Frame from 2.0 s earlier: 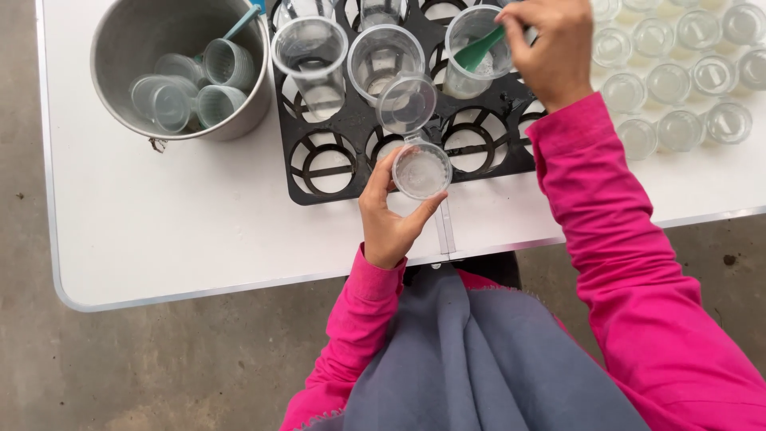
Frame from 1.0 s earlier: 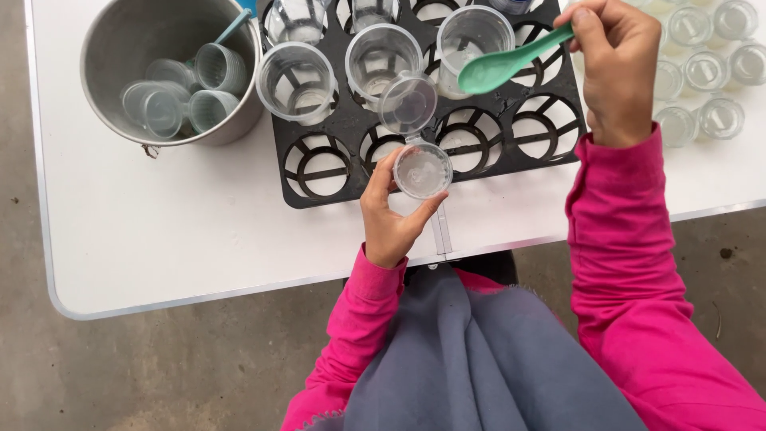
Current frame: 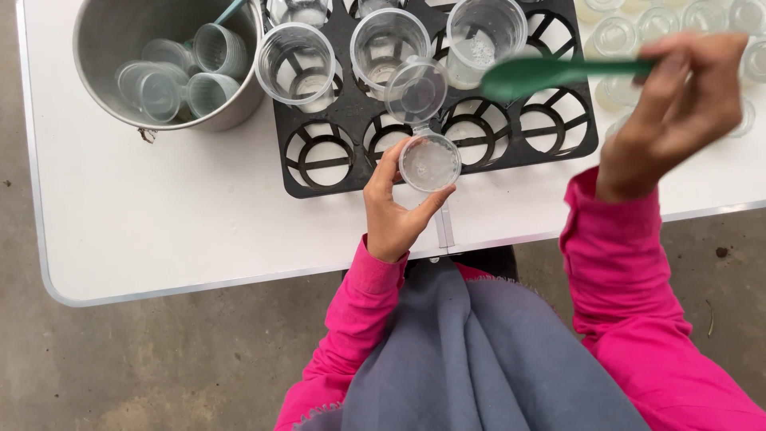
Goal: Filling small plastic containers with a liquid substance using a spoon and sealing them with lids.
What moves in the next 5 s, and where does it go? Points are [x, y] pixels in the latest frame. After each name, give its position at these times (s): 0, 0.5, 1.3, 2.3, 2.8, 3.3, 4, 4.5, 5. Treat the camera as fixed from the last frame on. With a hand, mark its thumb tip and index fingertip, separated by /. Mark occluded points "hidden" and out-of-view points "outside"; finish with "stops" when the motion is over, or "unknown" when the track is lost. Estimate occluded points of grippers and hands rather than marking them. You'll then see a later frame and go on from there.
green plastic spoon: [557, 73] [485, 46] [517, 53] [494, 131] [469, 100] [449, 93] stops
small clear container with hinged lid: [429, 163] [417, 165] [431, 165] [433, 168] [405, 174] [401, 176] [441, 178] [447, 184] [431, 197]
left hand: [452, 185]/[418, 140] [442, 187]/[408, 144] [453, 186]/[421, 141] [457, 191]/[423, 143] [431, 194]/[392, 153] [427, 196]/[387, 156] [467, 205]/[432, 150] [469, 220]/[433, 148] [421, 195]/[422, 180]
right hand: [674, 54]/[644, 54] [495, 18]/[489, 28] outside/[568, 2] [591, 132]/[568, 126] [532, 71]/[515, 75] [500, 73]/[488, 77] [468, 153]/[452, 163] [455, 181]/[446, 154] [440, 194]/[433, 168]

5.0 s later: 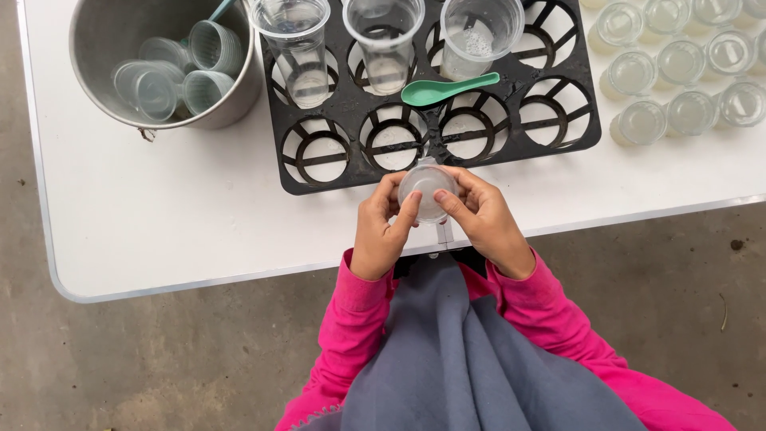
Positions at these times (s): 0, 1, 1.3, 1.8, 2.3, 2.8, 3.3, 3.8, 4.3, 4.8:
small clear container with hinged lid: [427, 194] [440, 210] [447, 216] [439, 220] [434, 206] [429, 198] [485, 184] outside outside outside
left hand: [417, 192]/[418, 177] [444, 214]/[438, 187] [432, 196]/[443, 199] [432, 194]/[433, 205] [423, 185]/[427, 183] [435, 203]/[419, 170] [456, 203]/[435, 157] [468, 205]/[465, 172] [457, 202]/[454, 175] [459, 207]/[459, 181]
right hand: [436, 192]/[429, 165] [447, 170]/[444, 203] [445, 182]/[456, 214] [439, 188]/[422, 208] [445, 185]/[423, 199] [453, 186]/[435, 206] [501, 181]/[487, 198] outside outside outside

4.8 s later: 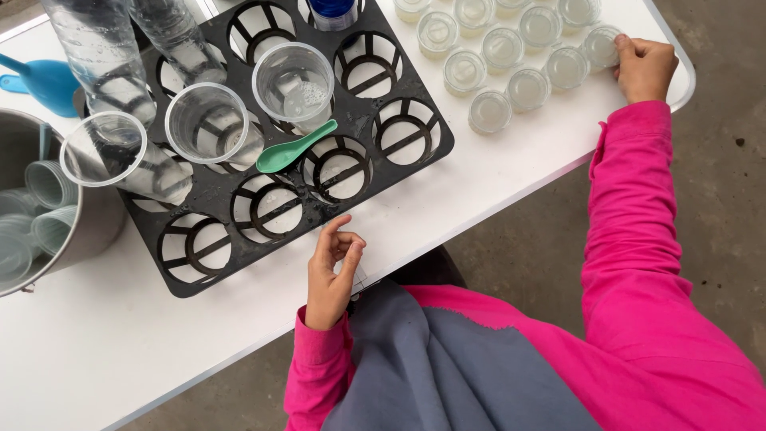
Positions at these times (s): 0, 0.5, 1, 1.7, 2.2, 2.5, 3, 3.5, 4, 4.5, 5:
stack of small lidded containers: [53, 230] [53, 230] [53, 230] [53, 230] [55, 233] [71, 226] [64, 226] [70, 228] outside [172, 312] [222, 294]
small clear container with hinged lid: hidden hidden hidden hidden hidden hidden hidden hidden hidden [175, 308] [216, 298]
left hand: [358, 244]/[351, 219] [353, 250]/[345, 226] [302, 260]/[291, 236] [199, 323]/[191, 301] [204, 316]/[195, 295] [201, 320]/[193, 300] [184, 317]/[171, 298] [140, 320]/[126, 303] [112, 338]/[33, 338] [231, 299]/[119, 290] [263, 302]/[167, 271]
right hand: [620, 36]/[613, 61] [653, 24]/[642, 20] [475, 86]/[458, 78] [14, 246]/outside [37, 217]/[16, 224] [48, 222]/[36, 226] [41, 214]/[27, 224] [59, 198]/[33, 199] outside [139, 288]/[127, 283] [180, 275]/[181, 271]

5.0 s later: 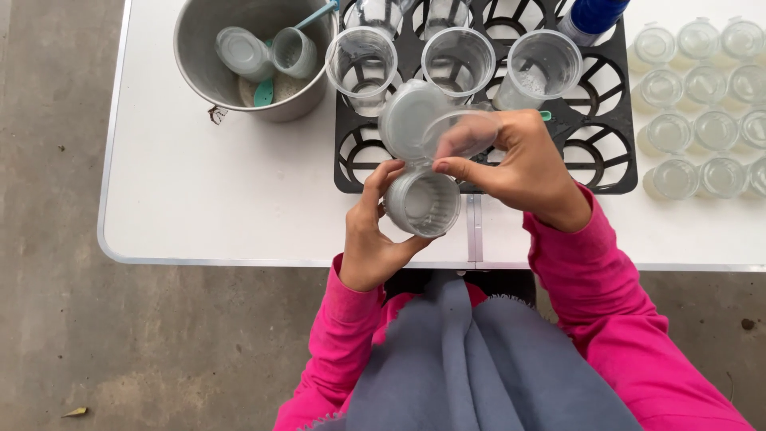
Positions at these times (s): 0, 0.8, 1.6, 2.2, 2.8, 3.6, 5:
green plastic spoon: [545, 115] [545, 115] [545, 115] [545, 115] [545, 115] [545, 115] [506, 117]
stack of small lidded containers: [421, 202] [427, 200] [251, 57] [266, 65] [286, 72] stops
small clear container with hinged lid: [427, 201] [459, 197] [499, 220] [494, 229] [500, 233] [500, 233] [440, 213]
left hand: [442, 228]/[396, 161] [455, 235]/[413, 165] [279, 59]/[233, 55] [292, 59]/[236, 58] [325, 78]/[296, 54] [318, 108]/[299, 68] [467, 230]/[435, 186]
right hand: [430, 165]/[435, 163] [457, 171]/[455, 155] [512, 195]/[511, 189] [504, 208]/[507, 204] [511, 208]/[512, 210] [512, 209]/[509, 204] [535, 118]/[534, 123]

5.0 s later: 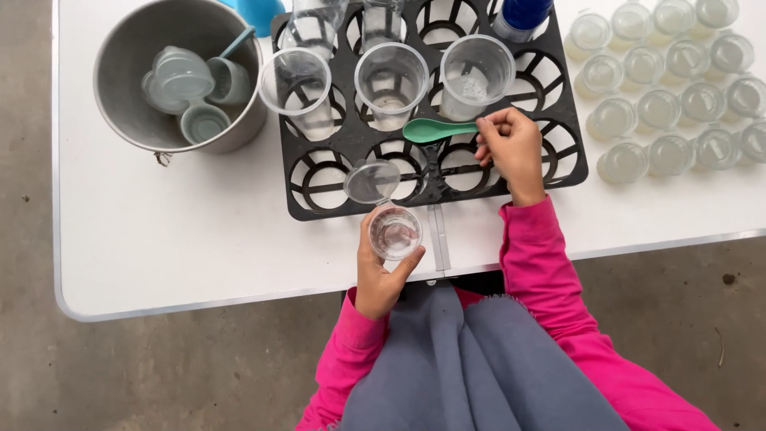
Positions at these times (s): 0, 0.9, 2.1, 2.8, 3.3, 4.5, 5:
green plastic spoon: [445, 129] [481, 84] [476, 148] [469, 79] [495, 69] [542, 85] [474, 85]
small clear container with hinged lid: [395, 232] [393, 225] [430, 180] [409, 182] [414, 183] [419, 181] [406, 182]
left hand: [424, 247]/[388, 205] [417, 240]/[382, 205] [454, 199]/[423, 156] [433, 199]/[401, 161] [438, 199]/[408, 162] [444, 200]/[413, 158] [432, 201]/[399, 160]
right hand: [481, 121]/[481, 126] [492, 62]/[490, 67] [532, 119]/[523, 127] [477, 57]/[480, 61] [543, 32]/[531, 39] [628, 60]/[620, 71] [476, 66]/[477, 66]

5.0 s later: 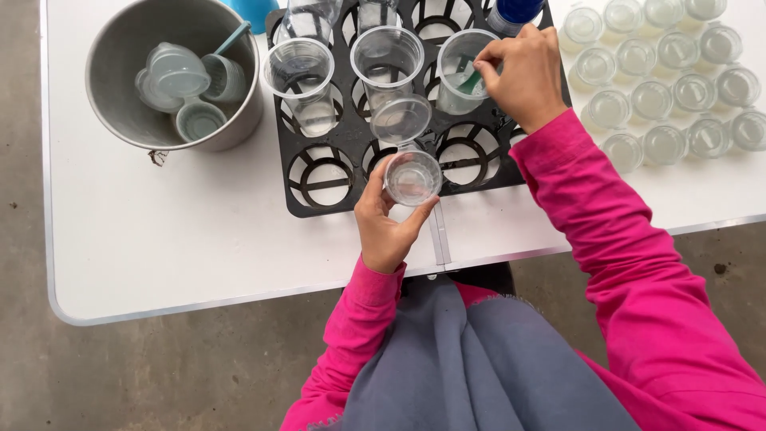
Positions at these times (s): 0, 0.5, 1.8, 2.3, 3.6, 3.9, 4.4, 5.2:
green plastic spoon: [474, 80] [496, 61] [525, 52] [479, 74] [488, 145] [504, 142] [499, 56] [494, 89]
small clear container with hinged lid: [412, 177] [416, 177] [420, 179] [411, 181] [438, 181] [436, 179] [415, 185] [414, 185]
left hand: [438, 196]/[404, 156] [441, 195]/[409, 156] [446, 196]/[412, 155] [438, 199]/[402, 159] [462, 202]/[429, 156] [461, 201]/[428, 156] [441, 203]/[404, 161] [440, 204]/[404, 163]
right hand: [477, 62]/[477, 61] [544, 22]/[530, 30] [595, 16]/[582, 25] [493, 44]/[487, 52] [557, 106]/[540, 116] [592, 123]/[575, 126] [553, 24]/[543, 35] [519, 70]/[518, 79]

